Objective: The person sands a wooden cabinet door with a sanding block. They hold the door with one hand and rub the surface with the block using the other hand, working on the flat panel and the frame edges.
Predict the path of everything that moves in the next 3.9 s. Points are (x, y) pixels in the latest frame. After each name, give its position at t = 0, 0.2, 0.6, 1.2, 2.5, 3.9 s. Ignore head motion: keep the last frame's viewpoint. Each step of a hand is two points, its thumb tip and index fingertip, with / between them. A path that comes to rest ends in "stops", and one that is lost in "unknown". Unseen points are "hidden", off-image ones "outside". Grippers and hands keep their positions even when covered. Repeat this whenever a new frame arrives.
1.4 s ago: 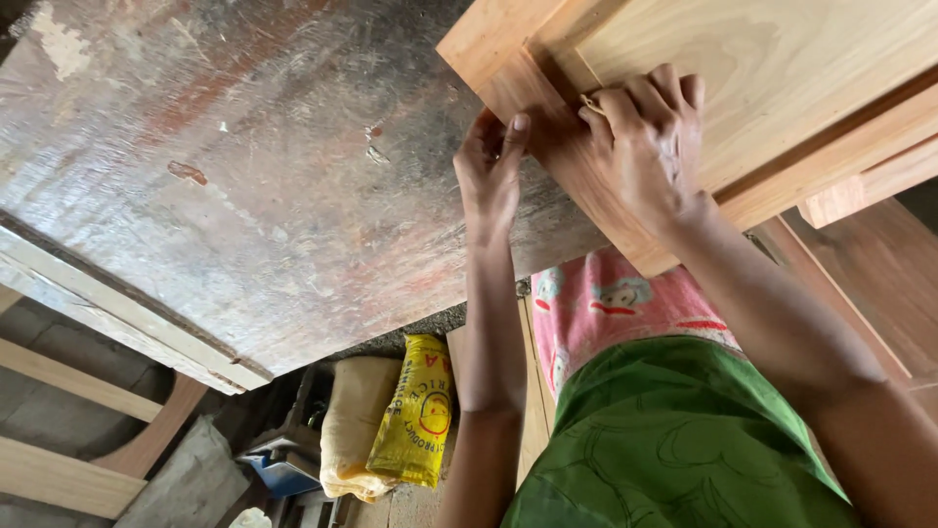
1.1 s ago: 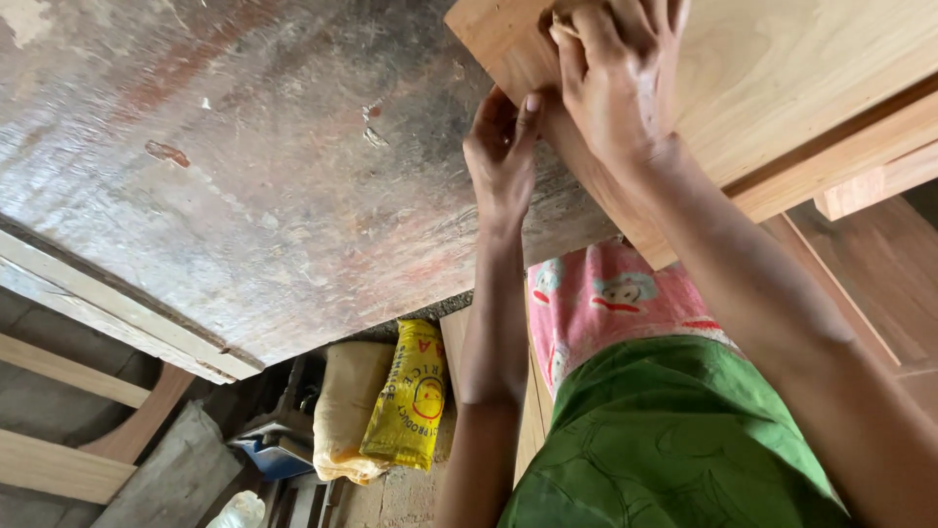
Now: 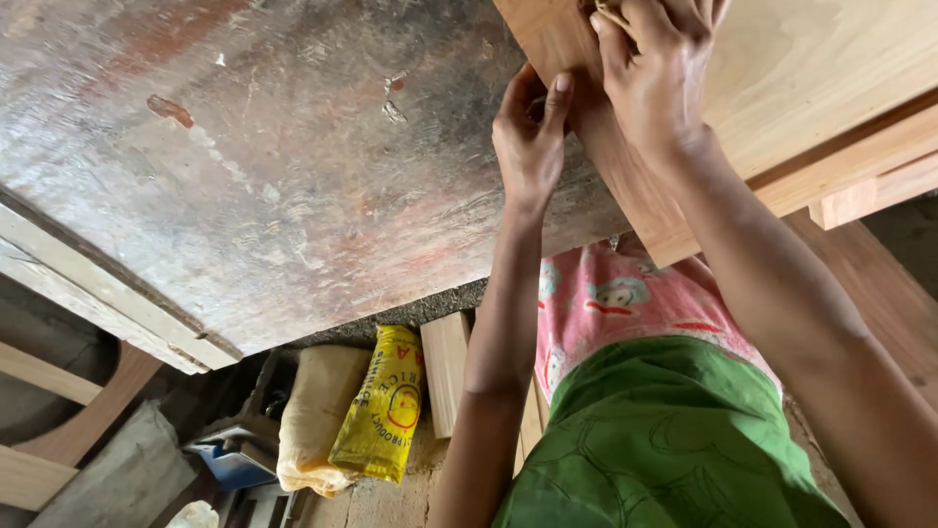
wooden cabinet door: (769, 66) (773, 59) (783, 66) (782, 67) (755, 98) (730, 112)
small sanding block: (613, 16) (673, 134) (665, 129) (695, 185) hidden hidden
left hand: (566, 80)/(550, 58) (565, 79)/(561, 76) (566, 82)/(559, 83) (566, 84)/(557, 68) (553, 91)/(543, 66) (534, 99)/(532, 64)
right hand: (609, 13)/(618, 34) (661, 115)/(666, 126) (663, 119)/(670, 134) (679, 167)/(689, 179) unknown

